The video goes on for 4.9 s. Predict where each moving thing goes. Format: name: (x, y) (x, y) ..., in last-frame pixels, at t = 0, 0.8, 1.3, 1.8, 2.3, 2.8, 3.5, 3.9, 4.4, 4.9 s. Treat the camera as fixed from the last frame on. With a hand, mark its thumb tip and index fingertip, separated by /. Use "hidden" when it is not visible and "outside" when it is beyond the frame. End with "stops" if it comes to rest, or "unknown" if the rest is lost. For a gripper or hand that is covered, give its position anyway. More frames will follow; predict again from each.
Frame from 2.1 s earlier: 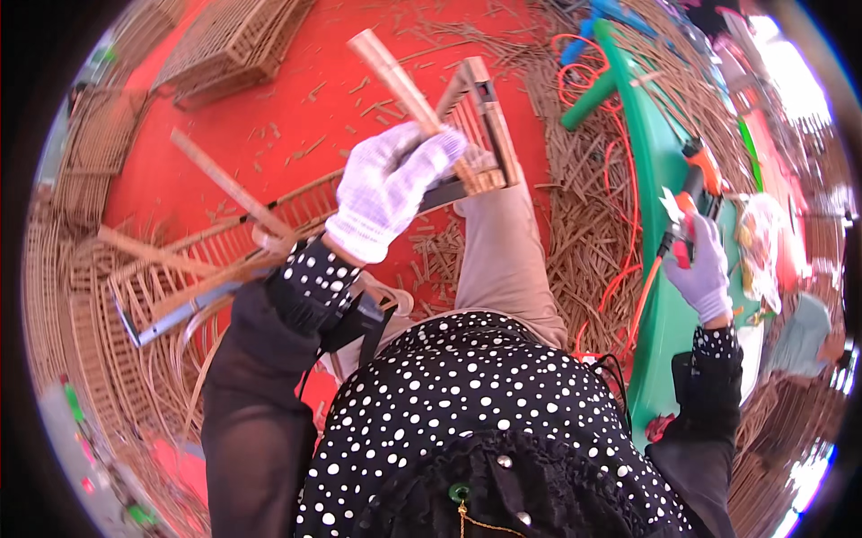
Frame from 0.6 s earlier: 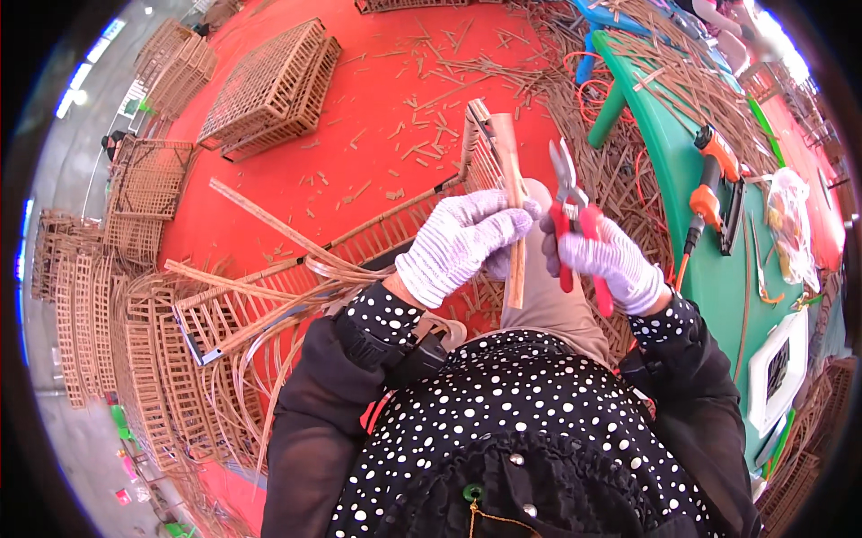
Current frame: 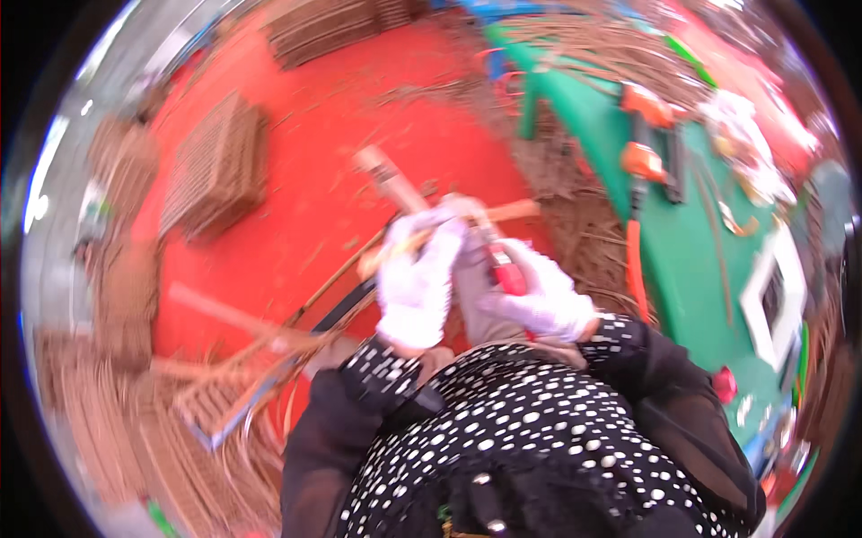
woven rattan basket with black metal frame: (317, 330) (327, 256) (313, 262) (302, 268) (329, 306) (329, 348) (355, 338) (368, 336) (368, 339) (362, 340)
red-handled snips: (504, 262) (708, 275) (708, 275) (708, 275) (708, 275) (708, 275) hidden hidden hidden hidden
orange pneumatic nail gun: (649, 137) (649, 137) (649, 137) (649, 137) (649, 137) (649, 137) (649, 137) (630, 127) (649, 121) (618, 94)
flat tan rattan strip: (431, 235) (281, 200) (297, 208) (315, 218) (336, 230) (346, 269) (409, 318) (428, 318) (428, 314) (436, 326)
short tan rattan piece: hidden hidden hidden hidden (516, 199) hidden hidden hidden (438, 320) (441, 329)
left hand: (450, 230)/(435, 219) (296, 185)/(297, 181) unknown
right hand: (481, 307)/(481, 252) (567, 283)/(565, 271) (559, 327)/(559, 329) (534, 331)/(540, 336) (502, 224)/(499, 224) (449, 265)/(458, 246) (463, 249)/(455, 220) (620, 126)/(631, 111) (639, 120)/(659, 117) (629, 109)/(621, 99)

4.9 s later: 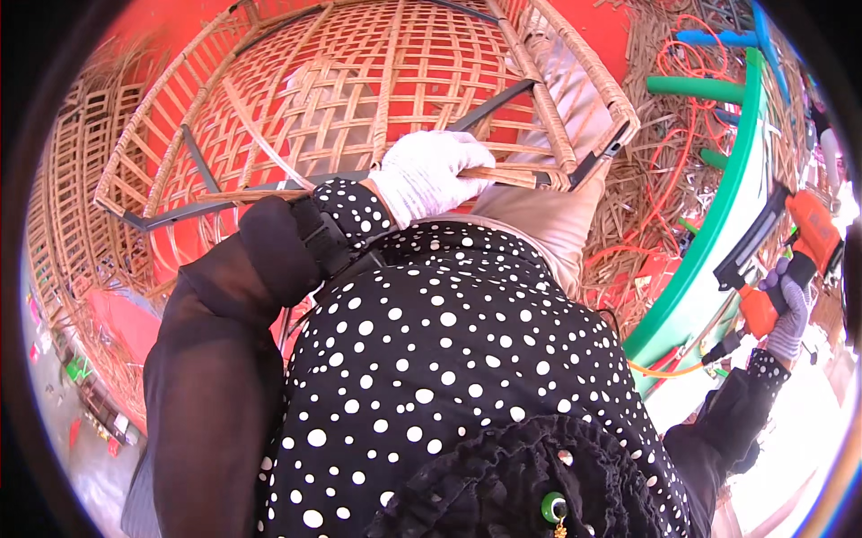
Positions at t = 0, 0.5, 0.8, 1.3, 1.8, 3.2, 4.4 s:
woven rattan basket with black metal frame: (364, 94) (347, 111) (343, 117) (343, 120) (343, 118) (233, 115) (217, 127)
orange pneumatic nail gun: (788, 258) (658, 198) (635, 167) (626, 166) (617, 156) (382, 68) (181, 183)
short tan rattan piece: (501, 180) (510, 196) (514, 198) (512, 195) (514, 190) hidden hidden
left hand: (485, 185)/(483, 169) (474, 194)/(485, 178) (482, 199)/(491, 178) (479, 198)/(487, 177) (482, 197)/(486, 174) (212, 172)/(256, 193) (228, 235)/(237, 213)
right hand: (783, 278)/(783, 259) (649, 280)/(654, 263) (648, 238)/(649, 226) (643, 233)/(644, 223) (638, 218)/(612, 180) (528, 212)/(552, 154) (324, 297)/(368, 215)

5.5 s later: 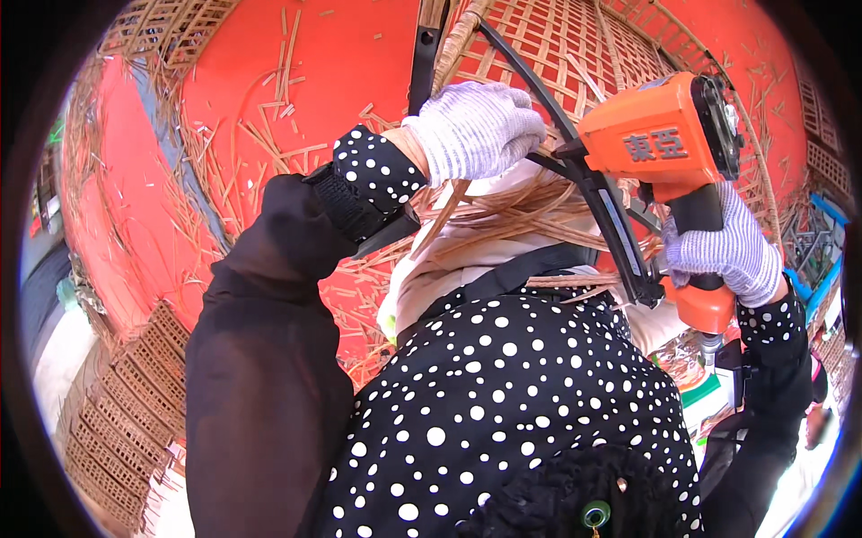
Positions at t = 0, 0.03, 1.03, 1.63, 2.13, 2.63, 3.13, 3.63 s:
woven rattan basket with black metal frame: (572, 67) (572, 67) (568, 62) (683, 141) (707, 174) (763, 224) (786, 225) (790, 243)
orange pneumatic nail gun: (669, 175) (669, 175) (650, 155) (748, 405) (684, 417) (687, 432) stops
left hand: (527, 140)/(529, 134) (527, 140)/(529, 135) (534, 176)/(527, 144) (614, 193)/(626, 166) (669, 249)/(688, 221) (796, 235)/(807, 219) unknown
right hand: (671, 251)/(664, 212) (672, 249)/(665, 211) (665, 222)/(654, 192) (736, 397)/(744, 394) (687, 407)/(694, 418) (740, 342)/(759, 340) (793, 342)/(792, 337) (797, 382)/(793, 366)

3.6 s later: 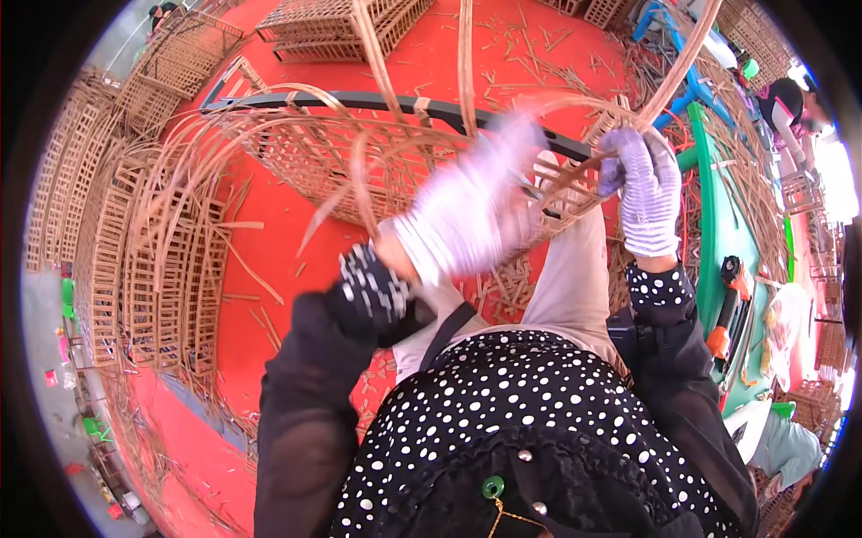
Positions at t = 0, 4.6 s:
right hand: (625, 133)/(610, 139) (485, 259)/(483, 268)

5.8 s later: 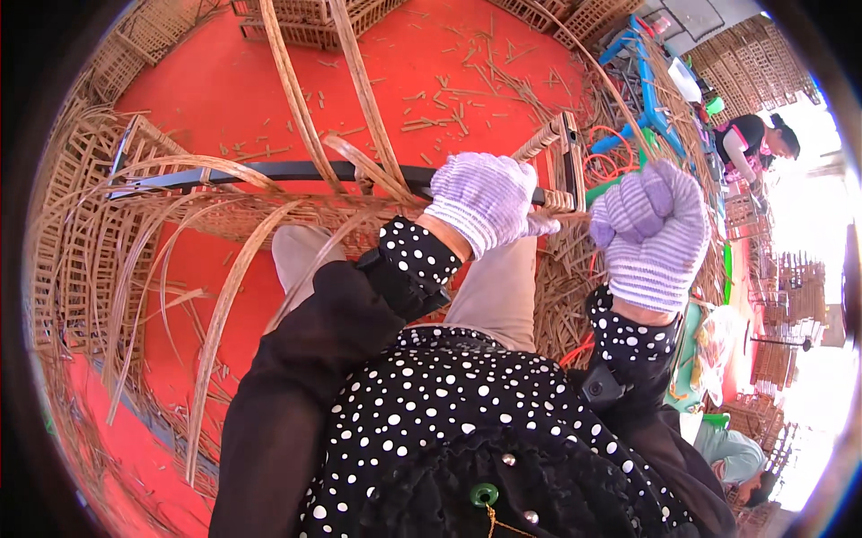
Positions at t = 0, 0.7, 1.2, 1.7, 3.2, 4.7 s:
woven rattan basket with black metal frame: (350, 208) (353, 210) (353, 216) (361, 208) (371, 191) (368, 193)
left hand: (547, 228)/(509, 185) (529, 232)/(526, 184) (533, 238)/(526, 183) (520, 215)/(551, 199) (563, 234)/(556, 221) (527, 216)/(518, 220)
right hand: (665, 159)/(670, 217) (655, 123)/(655, 166) (663, 108)/(667, 168) (525, 97)/(527, 106) (544, 202)/(550, 178) (528, 206)/(536, 183)

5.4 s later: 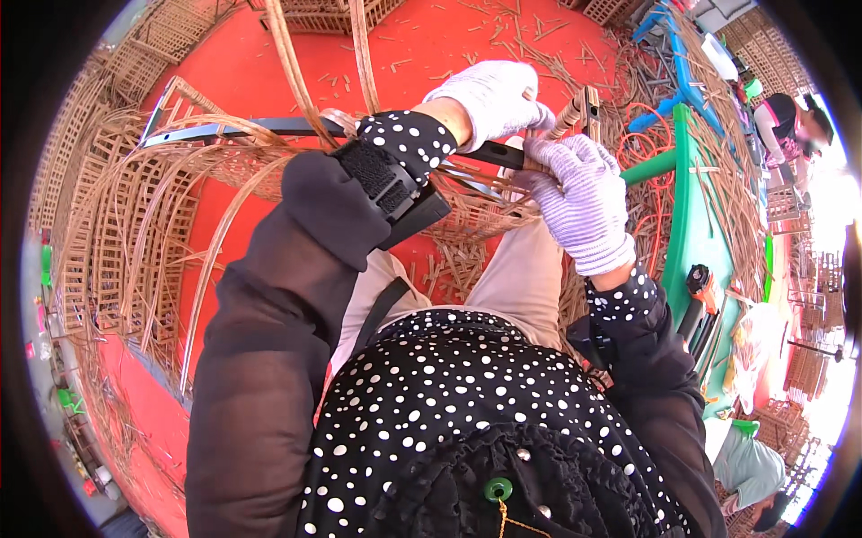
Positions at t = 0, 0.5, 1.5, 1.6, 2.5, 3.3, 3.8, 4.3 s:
woven rattan basket with black metal frame: (350, 161) (359, 169) (340, 168) (336, 170) (444, 198) (493, 170) (541, 144) (477, 163)
left hand: (546, 120)/(524, 104) (512, 186)/(509, 150) (525, 152)/(517, 183) (511, 125)/(509, 130) (503, 156)/(498, 158) (471, 111)/(466, 101) (504, 81)/(491, 90) (532, 140)/(523, 139)
right hand: (526, 180)/(533, 153) (525, 178)/(536, 151) (507, 185)/(529, 165) (500, 179)/(533, 167) (514, 180)/(543, 153) (538, 111)/(557, 104) (615, 253)/(631, 241) (607, 240)/(627, 209)

